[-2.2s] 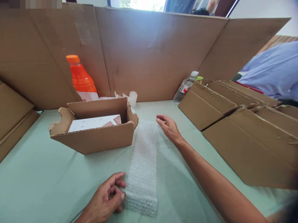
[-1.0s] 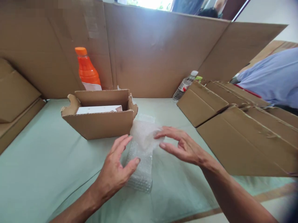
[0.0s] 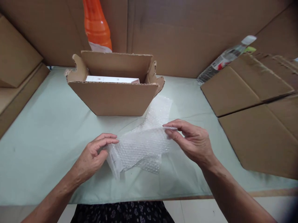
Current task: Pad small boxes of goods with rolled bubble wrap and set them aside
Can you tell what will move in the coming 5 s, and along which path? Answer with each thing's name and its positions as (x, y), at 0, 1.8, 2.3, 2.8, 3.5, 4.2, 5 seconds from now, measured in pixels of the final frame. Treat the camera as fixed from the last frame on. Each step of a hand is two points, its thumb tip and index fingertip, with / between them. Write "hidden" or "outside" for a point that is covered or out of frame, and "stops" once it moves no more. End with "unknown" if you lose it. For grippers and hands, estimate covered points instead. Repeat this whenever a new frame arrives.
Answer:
bubble wrap strip: (138, 146) (121, 161) (151, 157) (154, 135) (154, 136) (153, 133) (149, 150)
bubble wrap strip: (157, 115) (157, 115) (157, 115) (157, 115) (152, 144) (155, 137) (152, 145)
left hand: (108, 150)/(119, 146) (117, 157)/(121, 145) (144, 161)/(144, 140) (142, 155)/(141, 137) (136, 155)/(140, 140) (134, 165)/(149, 152) (137, 168)/(151, 156)
right hand: (167, 131)/(164, 130) (167, 134)/(165, 138) (175, 134)/(166, 123) (165, 112)/(165, 107) (167, 117)/(175, 105) (159, 161)/(151, 156) (158, 171)/(152, 164)

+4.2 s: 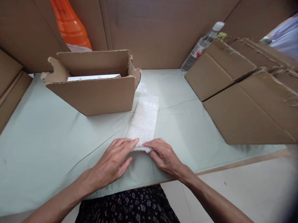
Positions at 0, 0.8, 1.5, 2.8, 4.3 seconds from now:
cardboard box with white carton: (93, 87) (93, 87) (93, 87) (93, 87) (94, 75)
bubble wrap strip: (143, 124) (142, 139) (138, 143) (131, 147) (124, 74)
bubble wrap strip: (143, 126) (142, 134) (137, 138) (131, 147) (124, 74)
left hand: (127, 155)/(138, 141) (130, 156)/(140, 143) (129, 149)/(135, 136) (129, 143)/(128, 143) (80, 91)/(67, 67)
right hand: (149, 148)/(141, 145) (149, 156)/(143, 150) (149, 154)/(146, 144) (138, 150)/(136, 142) (129, 59)/(130, 64)

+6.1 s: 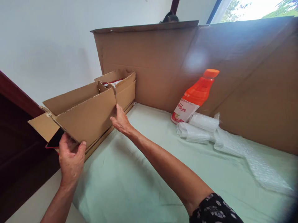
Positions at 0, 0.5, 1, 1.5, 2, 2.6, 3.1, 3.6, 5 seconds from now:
cardboard box with white carton: (84, 116) (89, 114) (103, 119) (117, 124) (132, 129) (132, 129) hidden hidden hidden
cardboard box with purple tissue packs: hidden hidden hidden hidden hidden outside (227, 162) (232, 162) (261, 174)
bubble wrap strip: (266, 173) (266, 173) (266, 173) (266, 173) (266, 173) hidden hidden outside outside
left hand: (87, 140)/(69, 130) (95, 145)/(79, 134) (161, 205)/(167, 190) (180, 211)/(181, 195) outside/(211, 214) outside/(186, 200) (187, 173)/(178, 166) (190, 174)/(180, 167) outside
right hand: (111, 117)/(114, 103) (119, 133)/(119, 121) (180, 197)/(177, 181) unknown

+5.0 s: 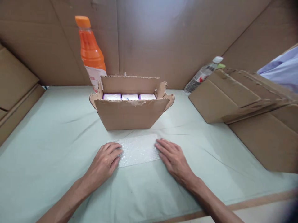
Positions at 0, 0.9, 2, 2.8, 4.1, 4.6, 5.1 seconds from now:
bubble wrap strip: (138, 150) (132, 153) (124, 154) (121, 150) hidden hidden (131, 95)
left hand: (116, 155)/(123, 152) (97, 160)/(104, 163) (102, 160)/(102, 147) (101, 161)/(100, 146) unknown
right hand: (159, 153)/(153, 146) (167, 152)/(159, 154) (147, 147)/(144, 139) (147, 148)/(141, 133) unknown

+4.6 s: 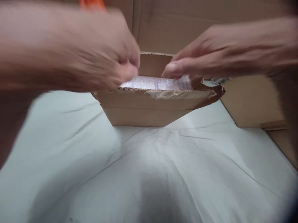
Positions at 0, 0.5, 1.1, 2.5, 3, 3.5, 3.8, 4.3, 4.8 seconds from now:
cardboard box with purple tissue packs: (151, 96) (151, 96) (23, 93) hidden (32, 67) stops
cardboard box with red snack bags: (281, 93) (281, 93) (281, 93) (281, 93) (268, 97) (157, 133) (161, 130) (151, 107) (149, 104)
bubble wrap strip: hidden hidden (149, 83) (149, 83) (149, 83) (149, 83) (149, 83) (173, 83) (205, 84)

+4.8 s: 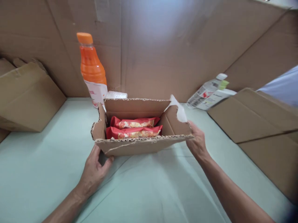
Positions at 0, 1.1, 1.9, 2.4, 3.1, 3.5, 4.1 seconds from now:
cardboard box with red snack bags: (137, 129) (129, 124) (131, 118) stops
bubble wrap strip: (179, 110) (172, 154) (153, 166) (150, 204) (139, 219) (135, 195) (134, 188)
left hand: (111, 154)/(109, 147) (104, 149)/(100, 137) (110, 172)/(109, 152) outside/(144, 203) outside outside outside
right hand: (181, 125)/(175, 121) (178, 153)/(176, 150) (156, 215)/(151, 196) (154, 159)/(150, 155) outside outside outside

